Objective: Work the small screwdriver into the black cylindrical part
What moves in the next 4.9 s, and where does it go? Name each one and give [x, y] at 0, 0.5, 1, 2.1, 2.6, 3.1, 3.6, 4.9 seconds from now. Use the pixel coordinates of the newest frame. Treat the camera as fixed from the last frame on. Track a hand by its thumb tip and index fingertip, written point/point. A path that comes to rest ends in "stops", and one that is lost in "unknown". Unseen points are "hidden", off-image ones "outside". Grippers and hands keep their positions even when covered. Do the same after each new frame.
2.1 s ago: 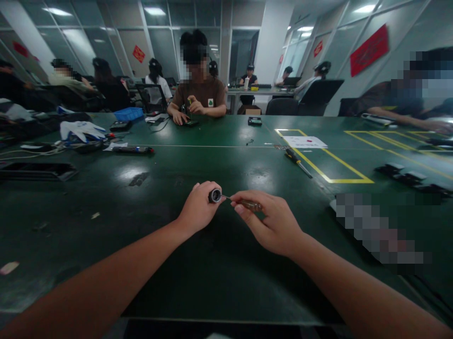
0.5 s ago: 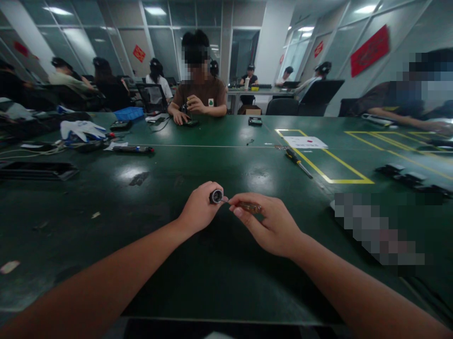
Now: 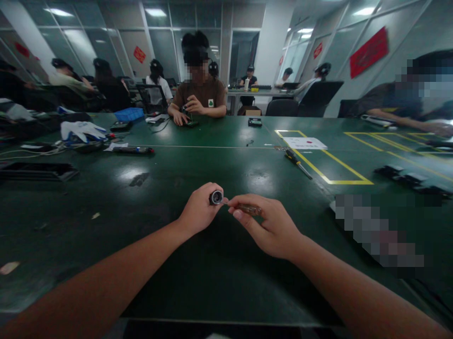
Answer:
small screwdriver with clear amber handle: [242, 207] [244, 206] [243, 196] [241, 198] [243, 197] [241, 196] [240, 197] [246, 194]
left hand: [223, 200]/[222, 199] [228, 200]/[225, 202] [228, 200]/[224, 200] [225, 200]/[222, 199] [227, 199]/[223, 199] [227, 199]/[223, 198] [227, 199]/[223, 199] [222, 192]/[219, 189]
right hand: [236, 212]/[227, 207] [241, 209]/[236, 202] [250, 195]/[240, 189] [243, 201]/[238, 191] [244, 201]/[240, 193] [243, 201]/[238, 193] [243, 202]/[237, 194] [249, 197]/[246, 190]

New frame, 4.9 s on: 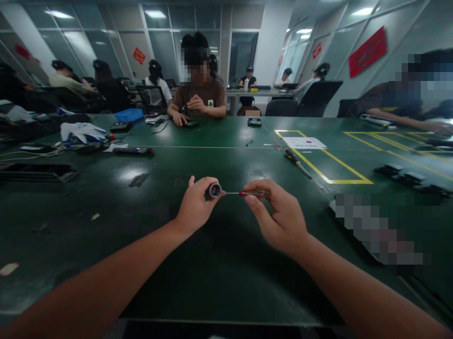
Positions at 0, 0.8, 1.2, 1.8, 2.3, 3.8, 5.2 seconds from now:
left hand: [222, 192]/[219, 189] [215, 190]/[221, 187] stops
right hand: [248, 196]/[245, 189] [246, 196]/[242, 188] [246, 197]/[242, 189] [244, 199]/[238, 191] [247, 197]/[243, 189] [242, 195]/[236, 189] [239, 199]/[232, 193]

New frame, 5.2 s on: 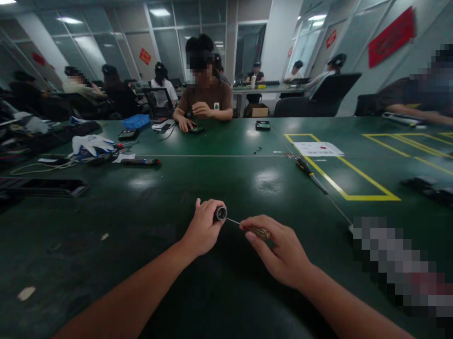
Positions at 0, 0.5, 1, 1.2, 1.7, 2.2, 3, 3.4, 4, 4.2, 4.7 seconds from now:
small screwdriver with clear amber handle: [247, 228] [248, 233] [248, 233] [248, 235] stops
right hand: [248, 235]/[241, 227] [249, 240]/[239, 230] stops

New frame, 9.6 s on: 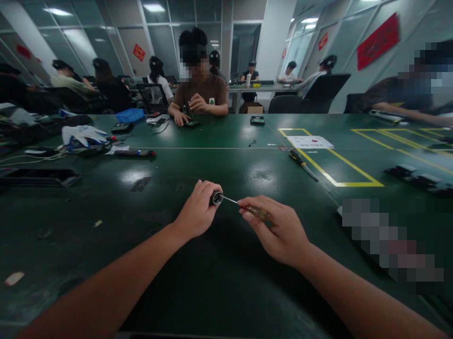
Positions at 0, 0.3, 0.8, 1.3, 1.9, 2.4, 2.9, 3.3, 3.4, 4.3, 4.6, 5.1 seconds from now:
small screwdriver with clear amber handle: [246, 208] [246, 207] [247, 207] [247, 209] [242, 214] stops
right hand: [246, 213]/[237, 205] [246, 213]/[237, 206] [246, 213]/[237, 205] [245, 214]/[238, 208] [242, 220]/[232, 212] [243, 222]/[233, 212] [245, 223]/[236, 213] [242, 222]/[233, 211] [241, 222]/[233, 211] [241, 224]/[231, 214] stops

